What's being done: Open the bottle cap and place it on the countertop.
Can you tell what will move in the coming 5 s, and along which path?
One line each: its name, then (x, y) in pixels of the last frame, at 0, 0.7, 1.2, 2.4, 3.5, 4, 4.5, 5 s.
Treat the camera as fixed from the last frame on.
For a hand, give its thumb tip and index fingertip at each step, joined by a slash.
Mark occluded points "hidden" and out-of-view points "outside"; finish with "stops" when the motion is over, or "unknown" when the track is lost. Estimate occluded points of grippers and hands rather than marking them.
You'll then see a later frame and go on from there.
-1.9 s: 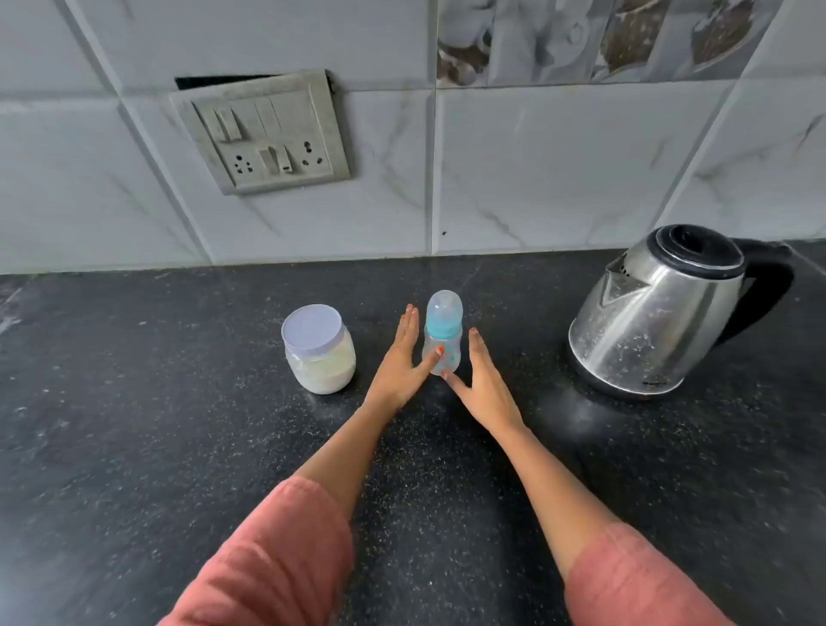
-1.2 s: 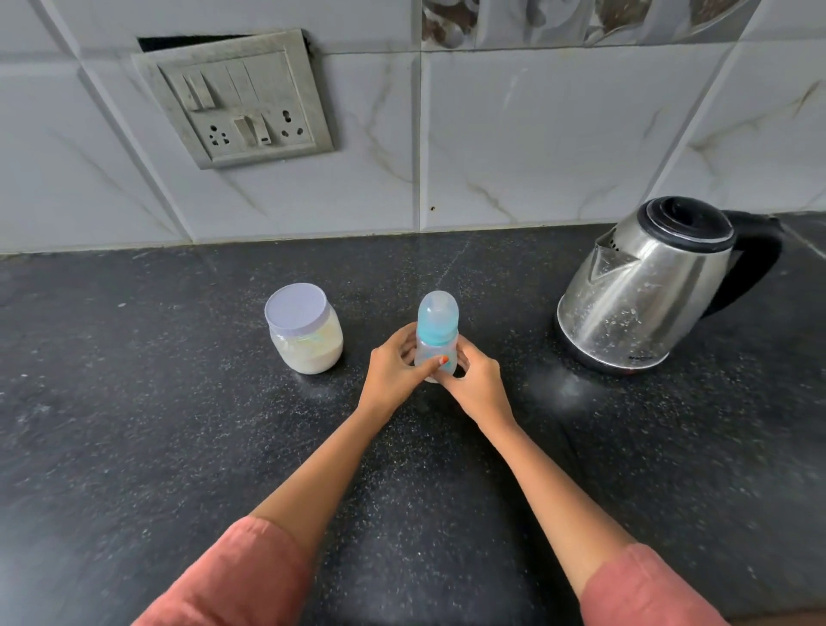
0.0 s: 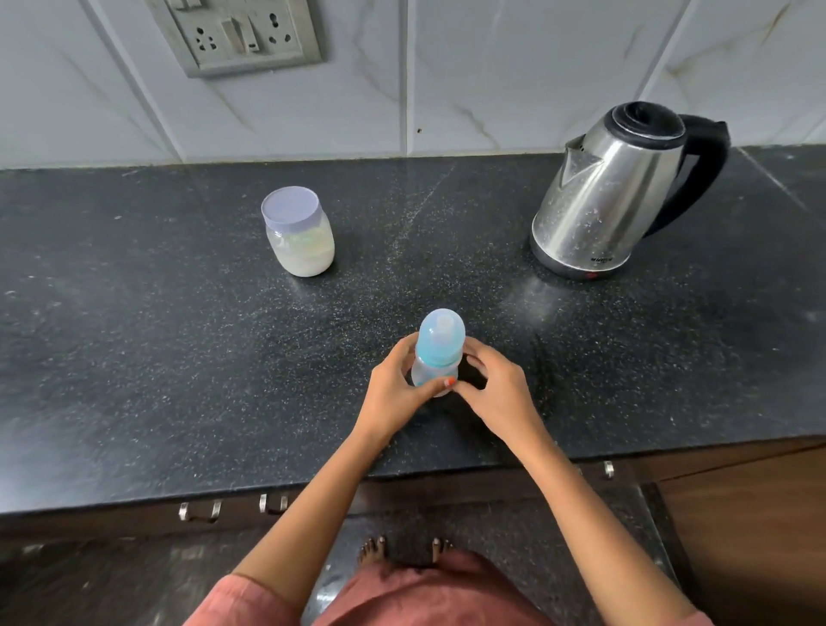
clear plastic baby bottle: (434, 376) (429, 373) (429, 374) (436, 375) (434, 371) (434, 358) (436, 361) (443, 361)
blue bottle cap with clear dome: (440, 338) (433, 339) (435, 348) (436, 337) (439, 337) (547, 343) (549, 375) (564, 370)
left hand: (453, 381)/(430, 332) (456, 382)/(442, 360) (454, 384)/(439, 354) (455, 385)/(444, 353) (454, 382)/(443, 344) (449, 381)/(438, 338) (454, 384)/(436, 336) (420, 394)/(391, 340)
right hand: (448, 384)/(454, 338) (427, 353)/(427, 316) (440, 374)/(411, 338) (416, 354)/(410, 313) (433, 348)/(418, 308) (539, 352)/(536, 315) (545, 389)/(541, 348) (505, 308)/(504, 291)

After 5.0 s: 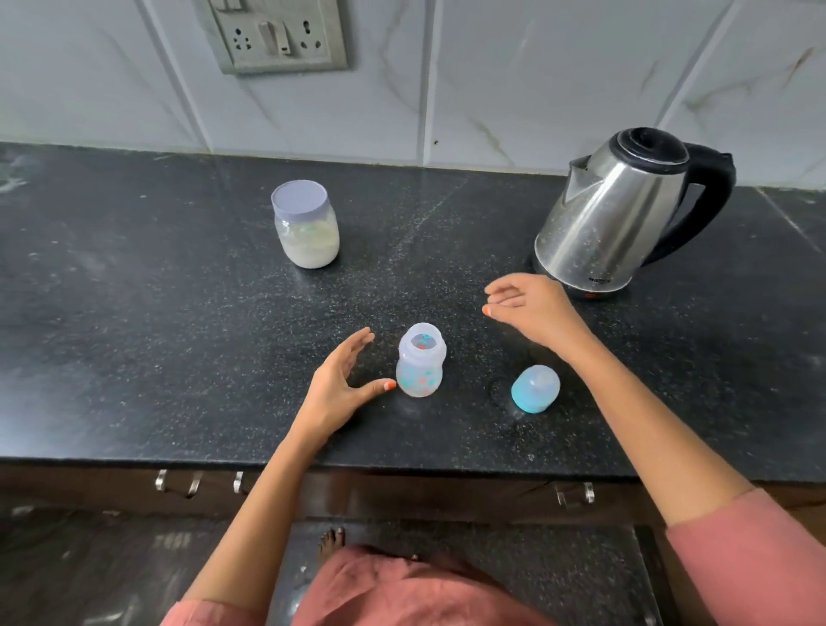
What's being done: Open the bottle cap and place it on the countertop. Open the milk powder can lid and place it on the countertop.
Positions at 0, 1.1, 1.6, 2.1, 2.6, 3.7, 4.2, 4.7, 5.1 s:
clear jar of milk powder: (308, 235) (302, 237) (283, 282) (269, 346) (271, 354) (273, 352) (266, 357) (275, 358) (274, 356)
round lavender jar lid: (299, 198) (291, 195) (269, 237) (257, 306) (254, 310) (253, 320) (246, 322) (252, 323) (254, 317)
left hand: (391, 385)/(370, 331) (313, 241)/(280, 194) (291, 291)/(261, 226) (283, 368)/(255, 294) (298, 365)/(261, 298) (289, 373)/(261, 298) (292, 372)/(271, 311) (295, 377)/(269, 307) (297, 379)/(261, 298)
right hand: (481, 308)/(483, 292) (282, 215)/(300, 169) (258, 269)/(285, 220) (245, 340)/(280, 282) (224, 336)/(276, 291) (251, 351)/(221, 311) (238, 347)/(229, 317) (251, 342)/(226, 308) (225, 327)/(257, 286)

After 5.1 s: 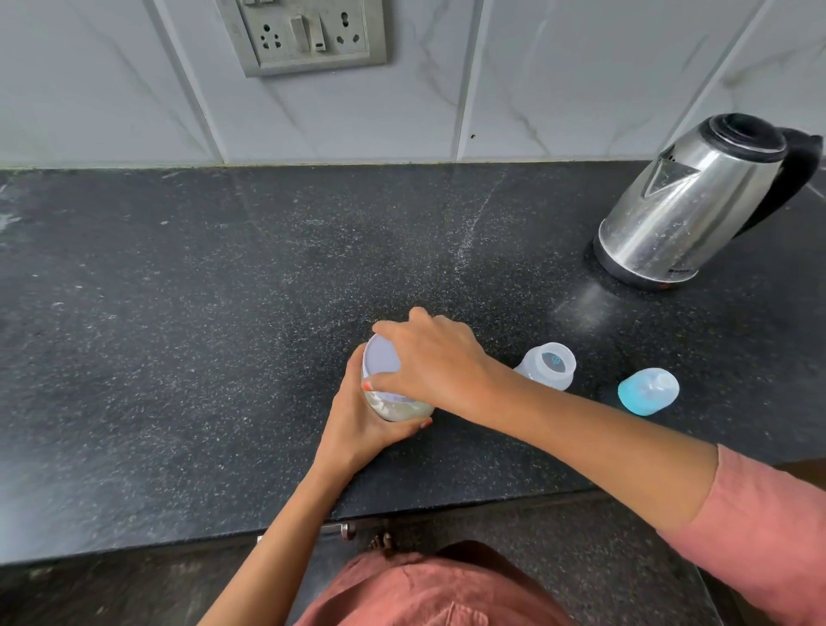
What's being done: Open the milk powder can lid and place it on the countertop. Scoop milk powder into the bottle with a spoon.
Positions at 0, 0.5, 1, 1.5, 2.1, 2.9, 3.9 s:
clear jar of milk powder: (396, 398) (397, 398) (403, 381) (407, 378) (397, 372) (392, 385) (395, 375)
round lavender jar lid: (386, 363) (386, 358) (405, 313) (387, 292) (380, 293) (385, 297) (385, 297)
right hand: (361, 378)/(376, 325) (361, 393)/(365, 322) (409, 349)/(369, 291) (381, 317)/(374, 268) (377, 303)/(375, 260) (392, 355)/(391, 341) (423, 337)/(415, 334)

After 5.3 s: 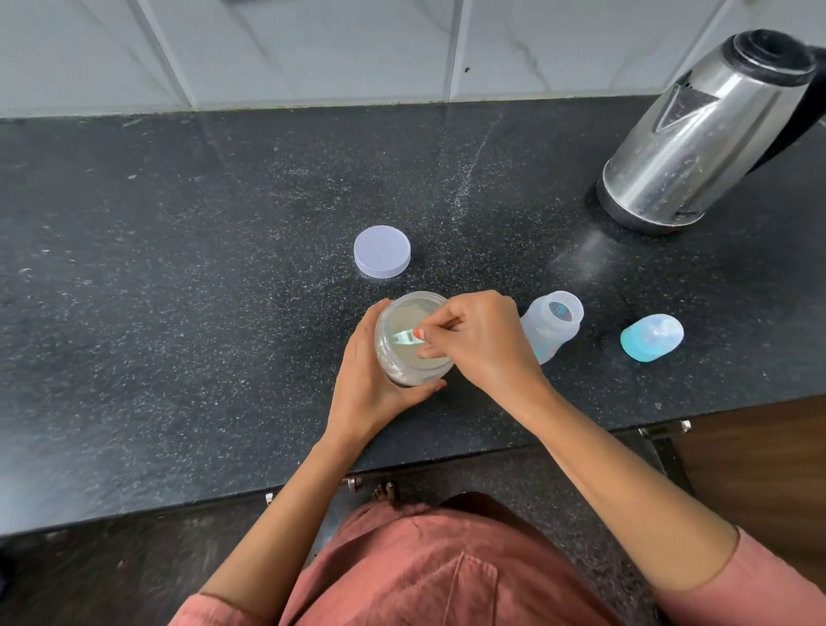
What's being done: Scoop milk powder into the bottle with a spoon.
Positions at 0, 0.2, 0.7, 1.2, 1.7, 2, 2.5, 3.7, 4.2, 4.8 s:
clear plastic baby bottle: (550, 325) (550, 325) (550, 325) (550, 325) (550, 325) (550, 325) (550, 325) (546, 327) (515, 375) (385, 391)
small mint-green measuring spoon: (405, 338) (403, 342) (402, 343) (397, 349) (409, 333) (424, 318) (428, 320) (445, 285) (453, 294) (445, 300)
left hand: (446, 381)/(394, 305) (447, 374)/(402, 297) (445, 375)/(398, 297) (442, 377)/(391, 302) (442, 373)/(392, 297) (443, 379)/(385, 300) (432, 385)/(363, 302) (567, 346)/(549, 297) (538, 399)/(512, 338) (424, 401)/(379, 346)
right hand: (422, 327)/(418, 336) (417, 334)/(415, 339) (415, 338)/(412, 341) (408, 339)/(404, 347) (434, 324)/(435, 321) (456, 310)/(459, 306) (460, 308)/(463, 305) (471, 262)/(468, 262) (482, 273)/(481, 268) (475, 282)/(475, 279)

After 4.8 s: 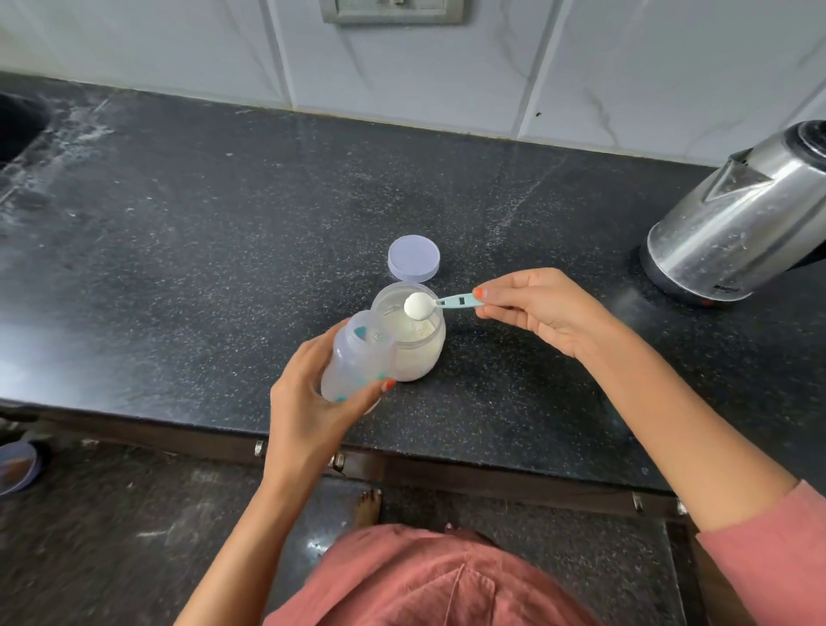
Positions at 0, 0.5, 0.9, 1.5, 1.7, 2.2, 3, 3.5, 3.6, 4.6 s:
clear plastic baby bottle: (357, 358) (357, 312) (363, 303) (366, 294) (368, 293) (366, 295) (364, 294) (363, 299) (364, 300) (332, 325)
small mint-green measuring spoon: (443, 303) (437, 261) (420, 261) (409, 260) (410, 258) (410, 262) (417, 262) (413, 278) (424, 269) (400, 316)
left hand: (396, 383)/(366, 322) (391, 341)/(362, 282) (400, 329)/(377, 275) (406, 316)/(387, 269) (405, 316)/(387, 267) (405, 319)/(387, 271) (400, 322)/(381, 271) (398, 331)/(380, 276) (400, 332)/(381, 275) (370, 363)/(344, 300)
right hand: (474, 295)/(474, 292) (479, 258)/(479, 253) (459, 261)/(461, 252) (454, 275)/(456, 280) (453, 277)/(458, 282) (455, 283)/(459, 289) (457, 295)/(458, 293) (451, 305)/(454, 302) (460, 295)/(464, 287) (408, 304)/(407, 302)

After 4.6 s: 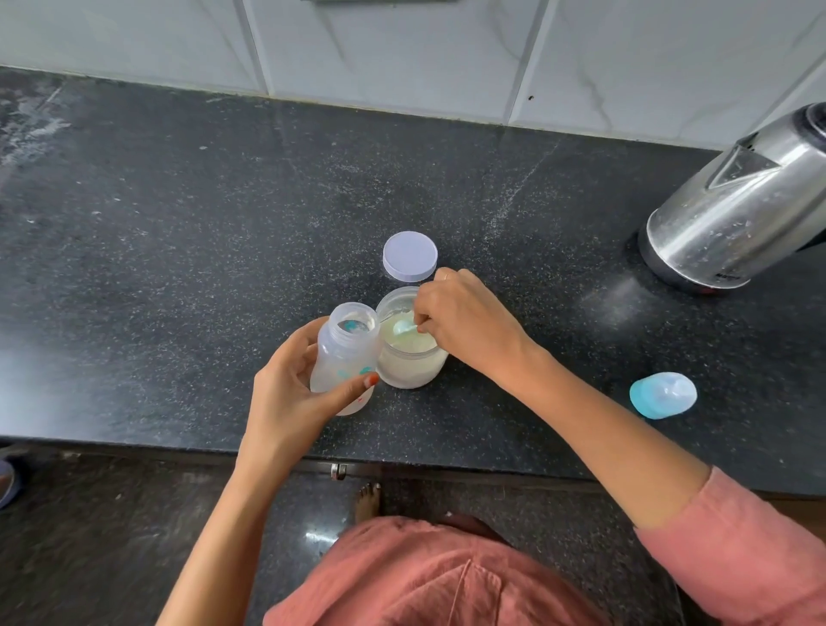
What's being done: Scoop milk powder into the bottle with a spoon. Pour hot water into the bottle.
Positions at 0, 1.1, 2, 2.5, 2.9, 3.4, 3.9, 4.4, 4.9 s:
clear plastic baby bottle: (346, 356) (485, 332) (647, 256) (676, 229) (658, 227) (642, 223) (605, 232) (583, 247) (584, 252)
steel electric kettle with black handle: (741, 204) (741, 204) (741, 204) (745, 213) (749, 210) (753, 205) (762, 216) (753, 227) (761, 224)
left hand: (381, 385)/(350, 318) (507, 376)/(501, 300) (661, 282)/(659, 226) (701, 250)/(675, 205) (679, 250)/(657, 204) (659, 243)/(647, 193) (616, 255)/(623, 208) (601, 270)/(590, 225) (602, 277)/(584, 231)
right hand: (414, 313)/(412, 311) (549, 314)/(544, 306) outside outside outside outside outside outside outside

